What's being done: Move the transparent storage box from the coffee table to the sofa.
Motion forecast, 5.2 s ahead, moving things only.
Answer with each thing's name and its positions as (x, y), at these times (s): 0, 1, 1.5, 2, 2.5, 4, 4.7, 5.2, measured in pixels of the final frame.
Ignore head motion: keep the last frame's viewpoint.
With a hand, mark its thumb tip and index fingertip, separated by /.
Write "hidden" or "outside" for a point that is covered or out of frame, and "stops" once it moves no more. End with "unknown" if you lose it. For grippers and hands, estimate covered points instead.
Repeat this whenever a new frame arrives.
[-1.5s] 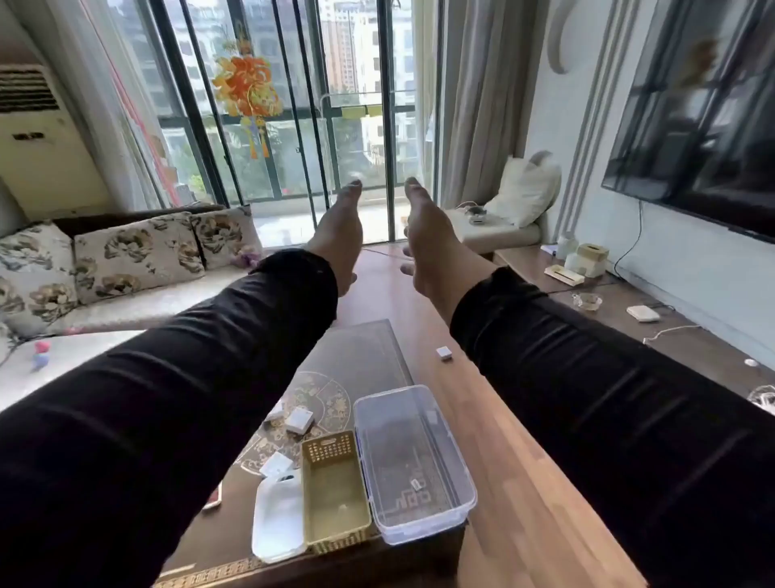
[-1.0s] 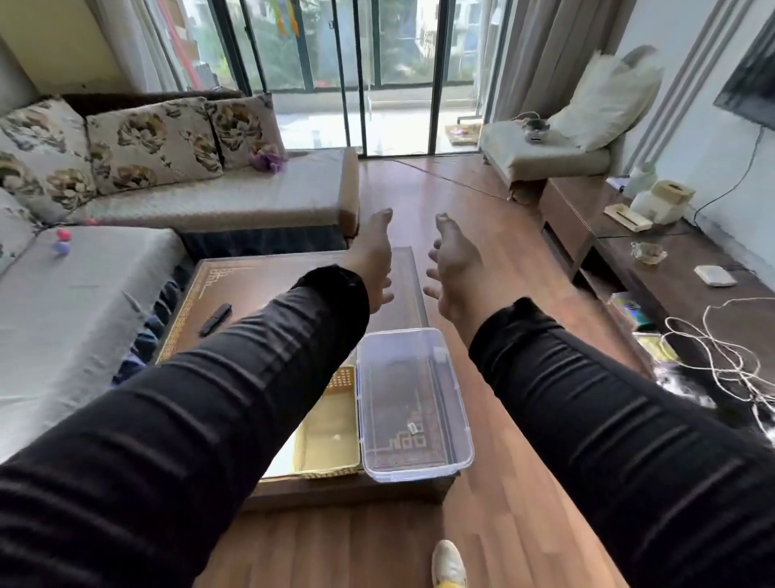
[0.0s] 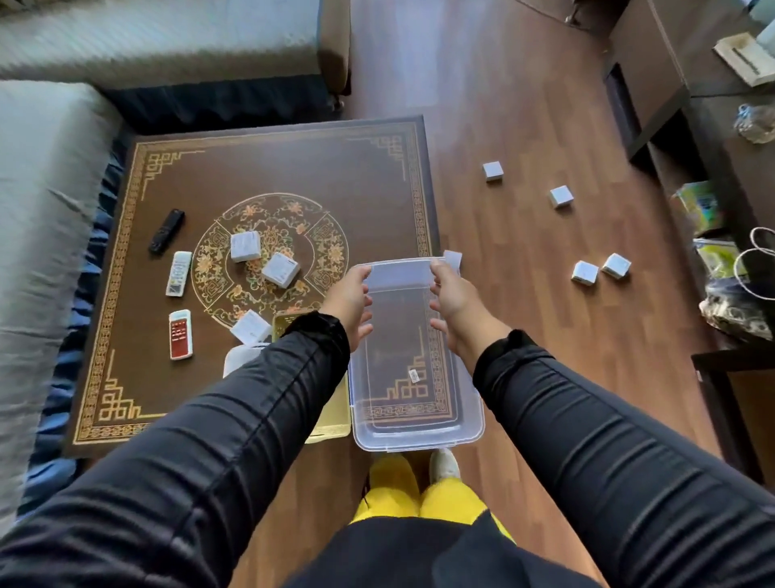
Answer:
transparent storage box: (412, 358) (409, 348) (410, 350) (417, 356) (421, 322) outside outside outside
left hand: (371, 270)/(373, 290) (370, 352)/(349, 348) (368, 355)/(346, 349) (363, 363)/(349, 355) (361, 341)/(355, 332) outside outside outside
right hand: (432, 261)/(425, 273) (449, 329)/(460, 338) (452, 341)/(474, 343) (462, 345)/(479, 343) (479, 313)/(491, 317) (70, 553)/(37, 551) outside outside

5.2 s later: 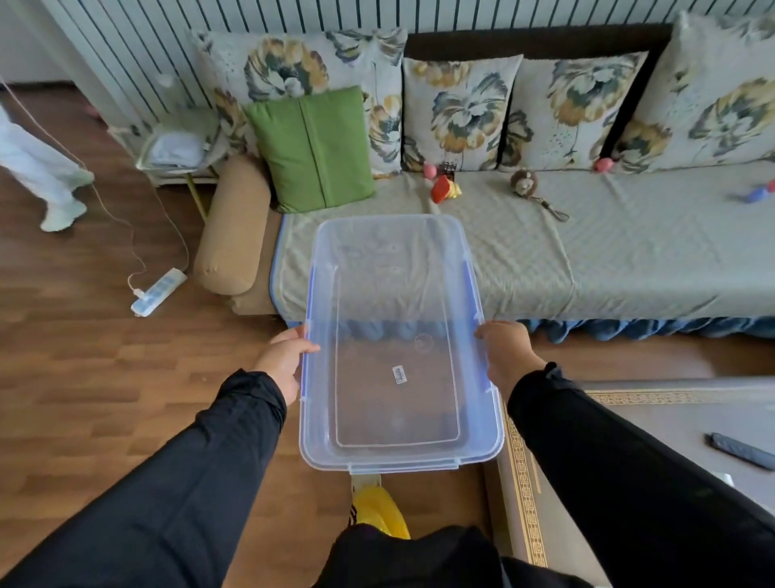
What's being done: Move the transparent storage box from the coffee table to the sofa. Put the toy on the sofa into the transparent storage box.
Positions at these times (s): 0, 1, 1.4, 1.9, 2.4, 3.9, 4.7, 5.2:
transparent storage box: (396, 346) (407, 212) (412, 186) (407, 168) (409, 176) (409, 219) (410, 223) (417, 220)
left hand: (316, 351)/(315, 331) (345, 216)/(347, 204) (357, 194)/(354, 186) (358, 180)/(357, 174) (369, 191)/(359, 192) (372, 222)/(367, 230) (372, 220)/(364, 231) (381, 220)/(372, 229)
right hand: (475, 333)/(478, 325) (467, 212)/(465, 204) (465, 180)/(467, 172) (456, 169)/(453, 159) (451, 165)/(447, 159) (439, 180)/(435, 164) (450, 192)/(443, 181) (456, 185)/(449, 184)

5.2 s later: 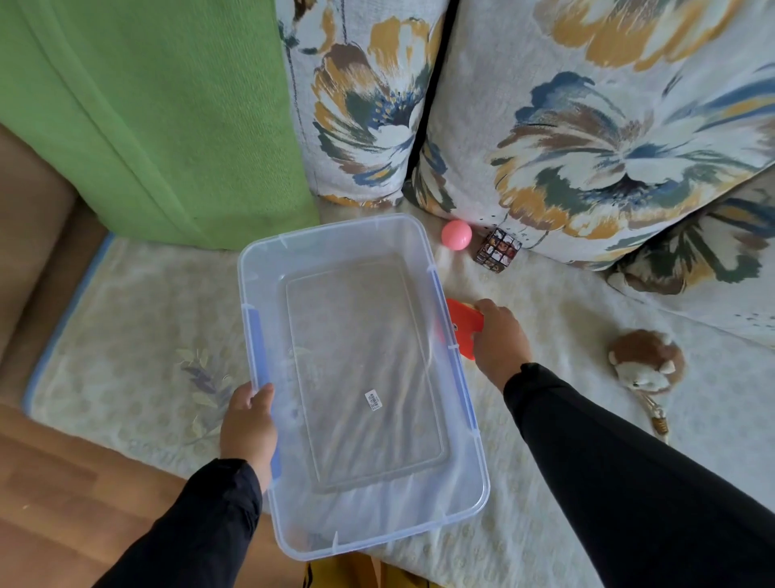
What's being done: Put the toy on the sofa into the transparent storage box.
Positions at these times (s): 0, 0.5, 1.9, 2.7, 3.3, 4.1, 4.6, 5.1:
transparent storage box: (361, 382) (363, 381) (363, 377) (361, 380) (360, 378) (357, 378) (387, 394) (482, 444)
gold lucky cat figurine with red base: (464, 327) (487, 287) (394, 369) stops
pink plastic ball: (455, 235) (455, 235) (447, 257) (367, 274) stops
picture puzzle cube: (496, 249) (496, 249) (496, 249) (496, 249) (486, 269) (487, 319) (535, 562) (535, 562)
left hand: (263, 385)/(249, 379) (265, 386)/(253, 382) (266, 414)/(269, 393) (275, 405)/(255, 380) (251, 414)/(256, 388) (262, 414)/(249, 396) (298, 440)/(282, 382) (357, 442)/(355, 385)
right hand: (486, 332)/(477, 309) (496, 301)/(509, 296) (470, 267)/(455, 254) (442, 291)/(455, 269) (504, 276)/(505, 255) (480, 327)/(522, 306) (483, 449)/(521, 405) (626, 558)/(617, 514)

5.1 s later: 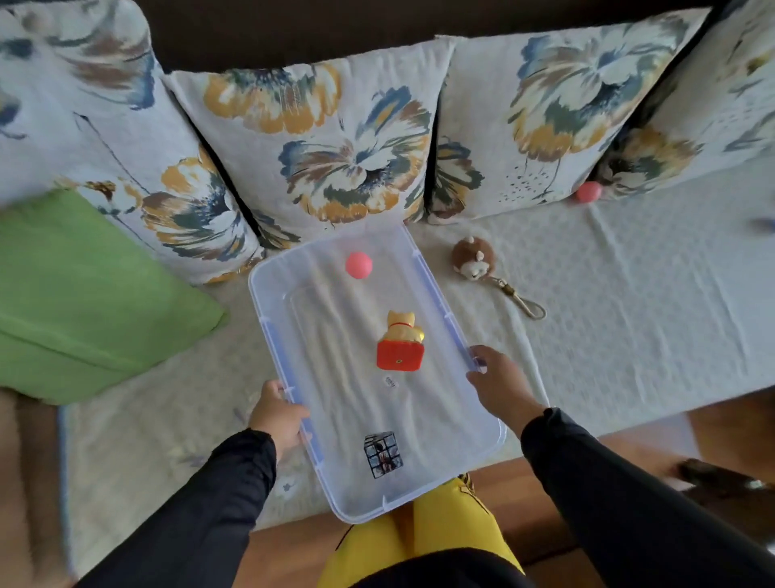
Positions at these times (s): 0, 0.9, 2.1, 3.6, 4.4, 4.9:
transparent storage box: (375, 367) (489, 355) (444, 353) (480, 325) (592, 311) (664, 283)
brown plush keychain toy: (472, 257) (472, 257) (470, 261) (472, 346) (563, 309) (563, 309)
left hand: (304, 414)/(288, 385) (454, 426)/(424, 412) (419, 410)/(396, 406) (447, 381)/(424, 371) (523, 344)/(498, 325) (599, 329)/(575, 323)
right hand: (475, 373)/(466, 355) (564, 320)/(554, 315) (498, 260)/(487, 255) (533, 349)/(516, 307) (713, 341)/(692, 305) outside/(769, 288)

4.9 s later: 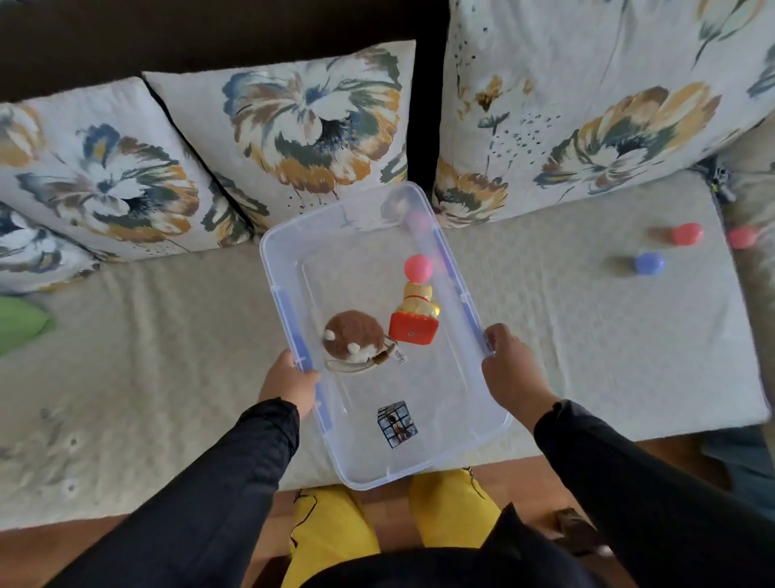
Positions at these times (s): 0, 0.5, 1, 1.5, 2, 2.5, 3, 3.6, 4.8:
transparent storage box: (384, 333) (406, 337) (398, 326) (398, 332) (399, 329) (396, 330) (462, 322) (590, 340) (651, 317)
pink plastic ball: (419, 221) (419, 221) (419, 221) (419, 221) (429, 250) (448, 377) stops
left hand: (312, 376)/(301, 366) (341, 376)/(327, 369) (355, 375)/(348, 376) (347, 370)/(342, 372) (348, 369)/(339, 370) (360, 374)/(338, 365) (400, 356)/(384, 344) (515, 357)/(487, 339) (585, 353)/(556, 347)
right hand: (498, 360)/(486, 349) (516, 342)/(504, 339) (481, 309)/(476, 307) (430, 239)/(419, 219) (438, 247)/(426, 239) (469, 331)/(462, 292) (569, 351)/(550, 330) (710, 380)/(684, 354) (774, 335)/(743, 318)

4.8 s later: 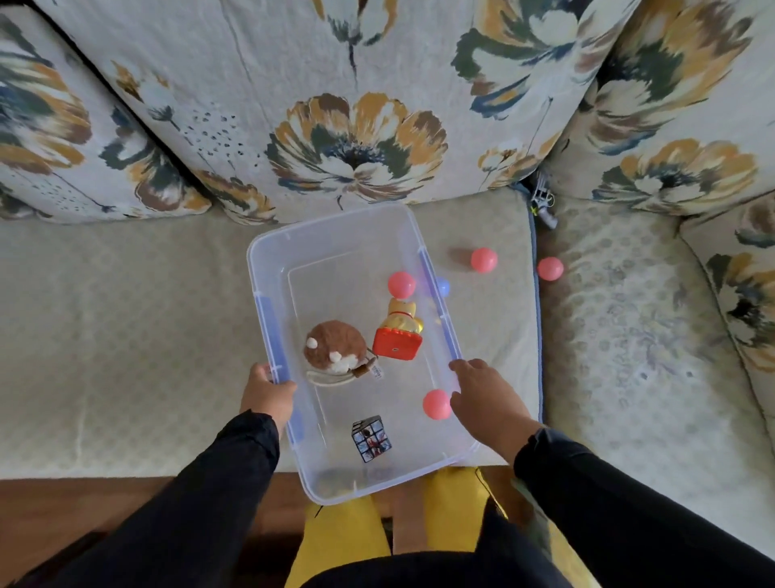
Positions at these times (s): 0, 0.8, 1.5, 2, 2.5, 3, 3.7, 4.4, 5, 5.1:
transparent storage box: (363, 352) (363, 349) (373, 346) (406, 328) (409, 327) (400, 327) (408, 320) (433, 313) (441, 304) (442, 304)
blue plastic ball: (441, 287) (441, 287) (436, 265) (450, 286) stops
pink plastic ball: (483, 259) (483, 259) (483, 259) (483, 259) (481, 252) (442, 302) (465, 338) stops
pink plastic ball: (550, 268) (550, 268) (550, 268) (550, 268) (550, 268) (550, 268) (547, 268) (552, 243) (525, 320) (525, 320)
left hand: (289, 382)/(271, 371) (307, 382)/(291, 382) (316, 381)/(304, 374) (350, 367)/(332, 359) (349, 366)/(339, 356) (348, 370)/(335, 365) (370, 367)/(352, 361) (392, 356)/(376, 351) (399, 332)/(373, 346) (397, 315)/(367, 327)
right hand: (463, 389)/(452, 365) (454, 302)/(429, 278) (441, 283)/(444, 262) (483, 272)/(488, 240) (488, 281)/(470, 255) (466, 316)/(444, 277) (552, 289)/(552, 257) (538, 247)/(560, 231) (515, 285)/(517, 268) (515, 279)/(513, 263)

